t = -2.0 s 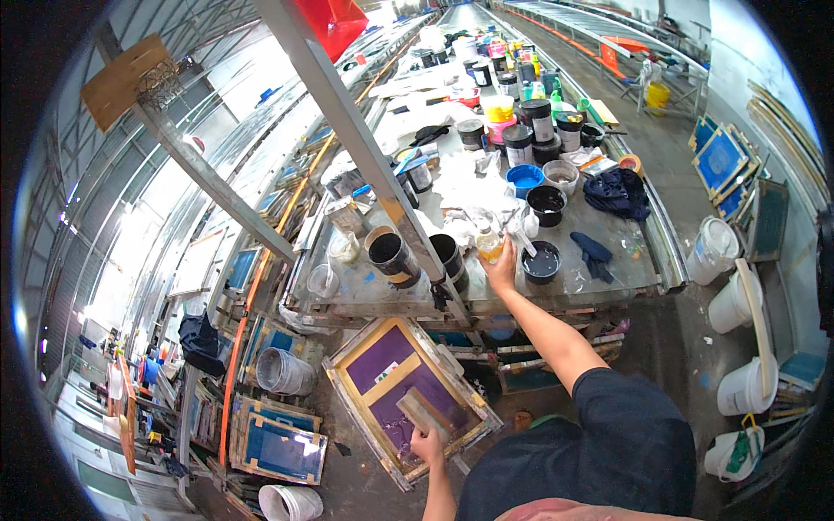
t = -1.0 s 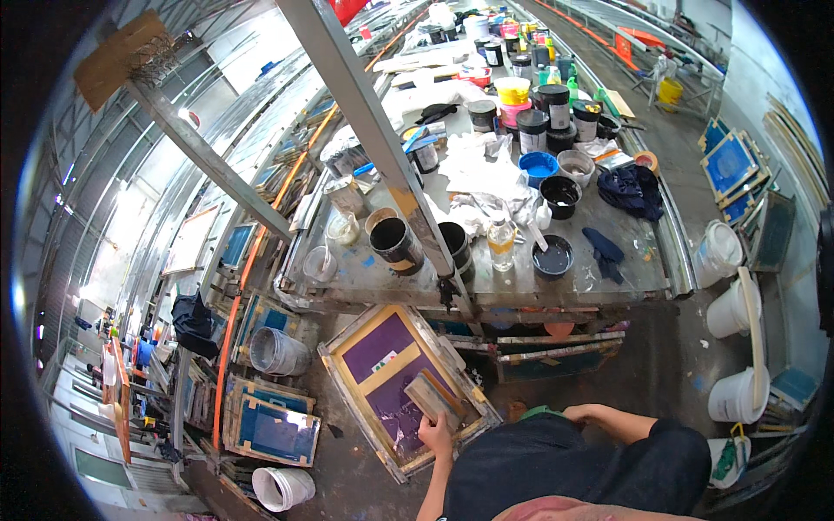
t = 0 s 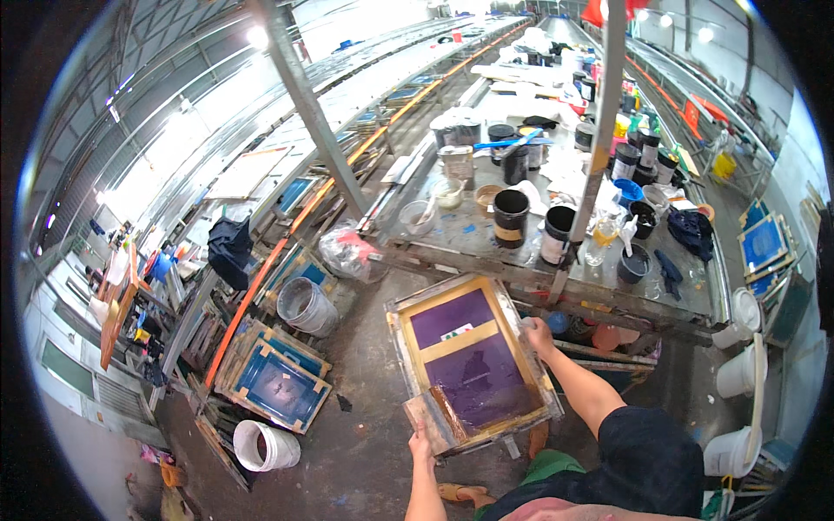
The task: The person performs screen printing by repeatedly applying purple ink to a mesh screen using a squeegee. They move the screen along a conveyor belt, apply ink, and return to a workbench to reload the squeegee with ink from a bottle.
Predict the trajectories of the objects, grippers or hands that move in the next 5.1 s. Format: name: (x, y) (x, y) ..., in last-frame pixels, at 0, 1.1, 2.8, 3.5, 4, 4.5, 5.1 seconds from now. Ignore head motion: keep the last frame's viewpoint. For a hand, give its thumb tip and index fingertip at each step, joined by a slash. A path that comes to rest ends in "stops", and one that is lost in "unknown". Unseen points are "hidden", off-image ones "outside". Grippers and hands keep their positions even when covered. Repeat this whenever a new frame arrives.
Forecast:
purple mesh printing screen frame: (469, 361) (281, 333) (389, 125) (405, 82) (424, 73) (430, 57) (449, 48)
wooden squeegee: (435, 418) (228, 382) (357, 125) (376, 96) (397, 86) (400, 70) (424, 61)
left hand: (417, 420)/(426, 426) (206, 387)/(223, 385) (348, 117)/(362, 130) (369, 92)/(374, 97) (389, 82)/(393, 89) (393, 67)/(396, 72) (418, 58)/(420, 62)
right hand: (522, 327)/(527, 321) (353, 281)/(365, 262) (465, 149)/(469, 157) (453, 80)/(450, 86) (460, 72)/(456, 78) (460, 56)/(457, 60) (471, 46)/(469, 50)

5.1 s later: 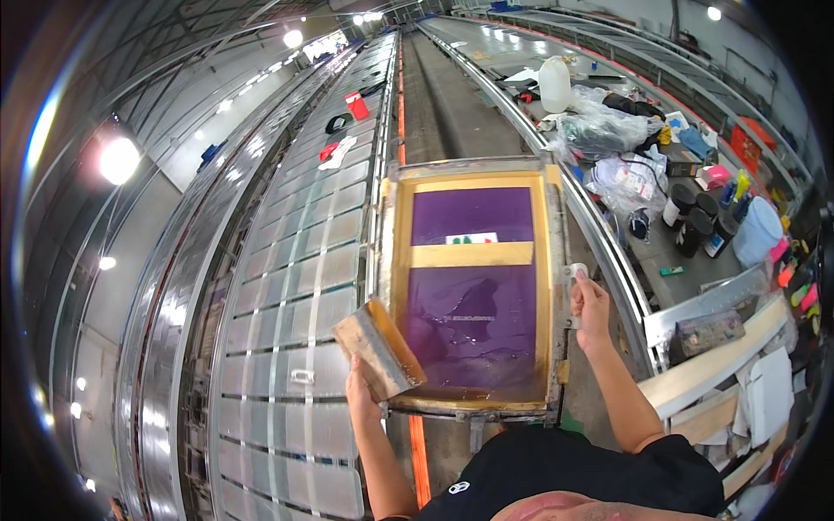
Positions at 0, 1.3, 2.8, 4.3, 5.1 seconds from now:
purple mesh printing screen frame: (472, 289) (446, 108) (432, 64) (426, 45) (431, 40)
wooden squeegee: (379, 349) (400, 137) (406, 79) (406, 57) (414, 47)
left hand: (354, 358)/(367, 354) (390, 132)/(395, 142) (400, 77)/(403, 82) (402, 54)/(404, 59) (411, 45)/(412, 49)
right hand: (580, 270)/(580, 299) (490, 101)/(490, 109) (458, 58)/(456, 63) (442, 39)/(442, 41) (445, 36)/(448, 38)

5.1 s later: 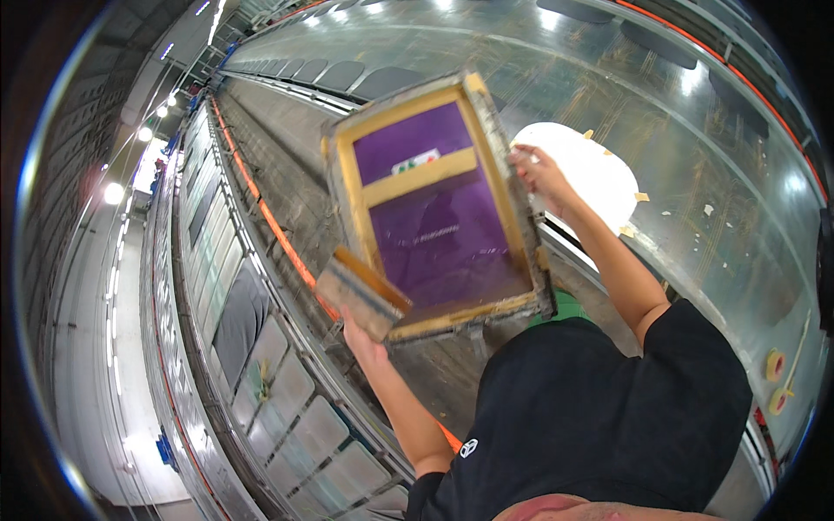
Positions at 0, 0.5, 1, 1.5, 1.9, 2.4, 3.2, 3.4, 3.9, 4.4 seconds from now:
purple mesh printing screen frame: (433, 211) (468, 91) (491, 93) (478, 96) stops
wooden squeegee: (364, 294) (396, 123) (433, 100) (421, 103) (427, 90) (461, 99) (433, 101) (463, 107) (459, 114) (420, 95)
left hand: (341, 307)/(352, 297) (376, 121)/(389, 129) (418, 93)/(427, 103) (411, 96)/(418, 105) (420, 101)/(417, 93) (456, 109)/(452, 104) (427, 110)/(425, 103) (456, 114)/(456, 108) (452, 120)/(453, 115) (416, 105)/(414, 96)
right hand: (513, 154)/(515, 148) (554, 80)/(559, 80) (564, 103)/(568, 104) (543, 107)/(549, 107) (536, 102)/(544, 102) stops

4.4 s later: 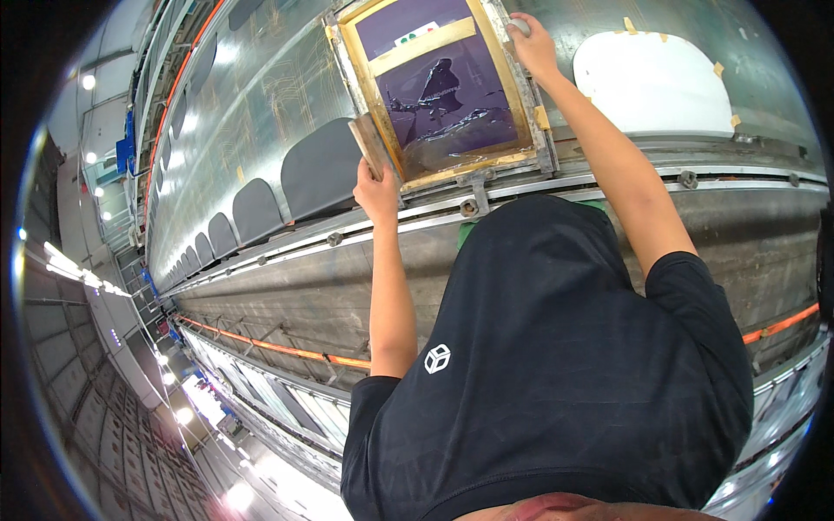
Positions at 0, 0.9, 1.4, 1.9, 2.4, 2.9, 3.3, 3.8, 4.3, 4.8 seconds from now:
wooden squeegee: (373, 147) (454, 139) (481, 134) (443, 182) (424, 144) (413, 109) (389, 140) (461, 101) (434, 124) (463, 110)
left hand: (387, 162)/(367, 155) (444, 168)/(443, 145) (460, 150)/(476, 130) (430, 206)/(441, 184) (404, 172)/(415, 149) (399, 141)/(404, 116) (394, 169)/(387, 159) (469, 117)/(465, 111) (440, 142)/(436, 135) (456, 140)/(448, 124)

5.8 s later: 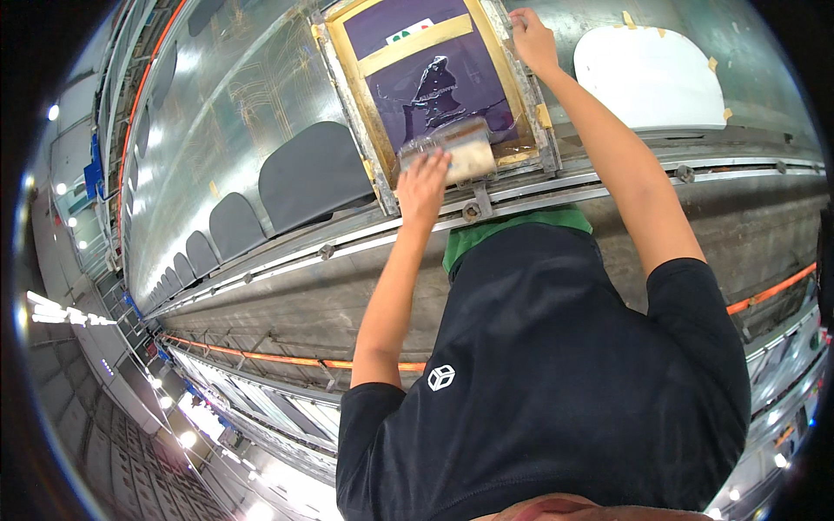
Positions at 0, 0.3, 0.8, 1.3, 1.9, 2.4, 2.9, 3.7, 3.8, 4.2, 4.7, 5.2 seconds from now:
purple mesh printing screen frame: (431, 76) (431, 79) (429, 82) (430, 81) (431, 77) (431, 76) (402, 77) (351, 85) (352, 85) (358, 85) (338, 97) (336, 97)
wooden squeegee: (448, 154) (420, 66) (444, 102) (454, 133) (446, 118) (452, 143) (436, 152) (366, 157) (366, 155) (351, 168) (332, 138) (352, 162)
left hand: (435, 175)/(447, 153) (404, 90)/(403, 72) (420, 126)/(425, 101) (433, 149)/(444, 123) (422, 132)/(430, 109) (438, 161)/(447, 138) (431, 174)/(430, 145) (371, 173)/(365, 153) (371, 173)/(366, 154) (354, 184)/(350, 164) (323, 153)/(326, 132) (344, 177)/(349, 152)
right hand: (512, 18)/(511, 14) (518, 21)/(517, 15) (523, 19)/(521, 16) (523, 19)/(521, 16) (516, 21)/(517, 19) (516, 19)/(517, 11) outside (423, 26)/(423, 24) (423, 27)/(423, 24) (422, 26)/(423, 21) (406, 22)/(410, 18) (408, 22)/(412, 19)

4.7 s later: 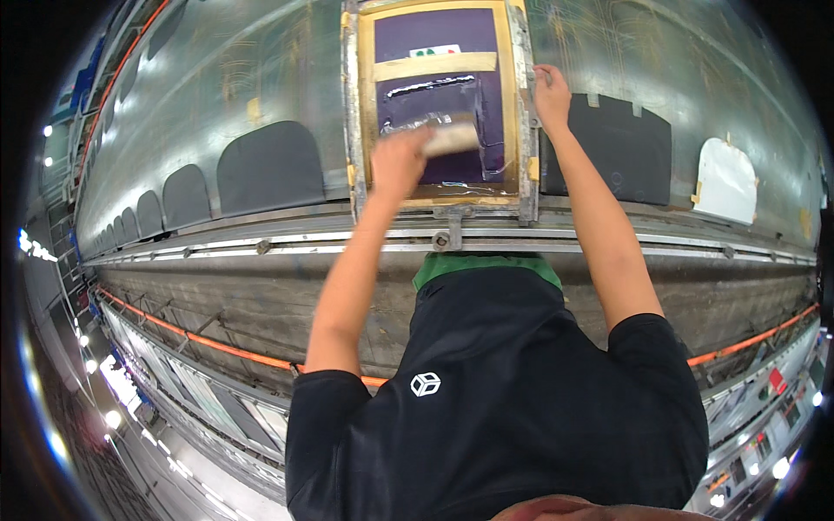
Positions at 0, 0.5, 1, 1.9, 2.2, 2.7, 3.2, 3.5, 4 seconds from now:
purple mesh printing screen frame: (439, 100) (440, 101) (441, 98) (437, 99) (441, 98) (377, 95) (269, 129) (279, 133) (273, 135)
wooden squeegee: (434, 139) (439, 170) (439, 149) (436, 97) (440, 151) (390, 173) (277, 195) (273, 218) (274, 131)
left hand: (417, 149)/(432, 131) (423, 180)/(442, 159) (421, 161)/(439, 145) (415, 113)/(428, 92) (422, 163)/(440, 148) (377, 192)/(378, 164) (261, 216)/(263, 194) (259, 229)/(265, 213) (255, 145)/(260, 129)
right hand: (538, 71)/(537, 68) (542, 73)/(541, 71) (542, 73)/(542, 70) (536, 69)/(535, 67) (540, 71)/(538, 67) (492, 41)/(491, 37) (332, 86)/(336, 83) (339, 91)/(343, 86) (290, 143)/(298, 123)

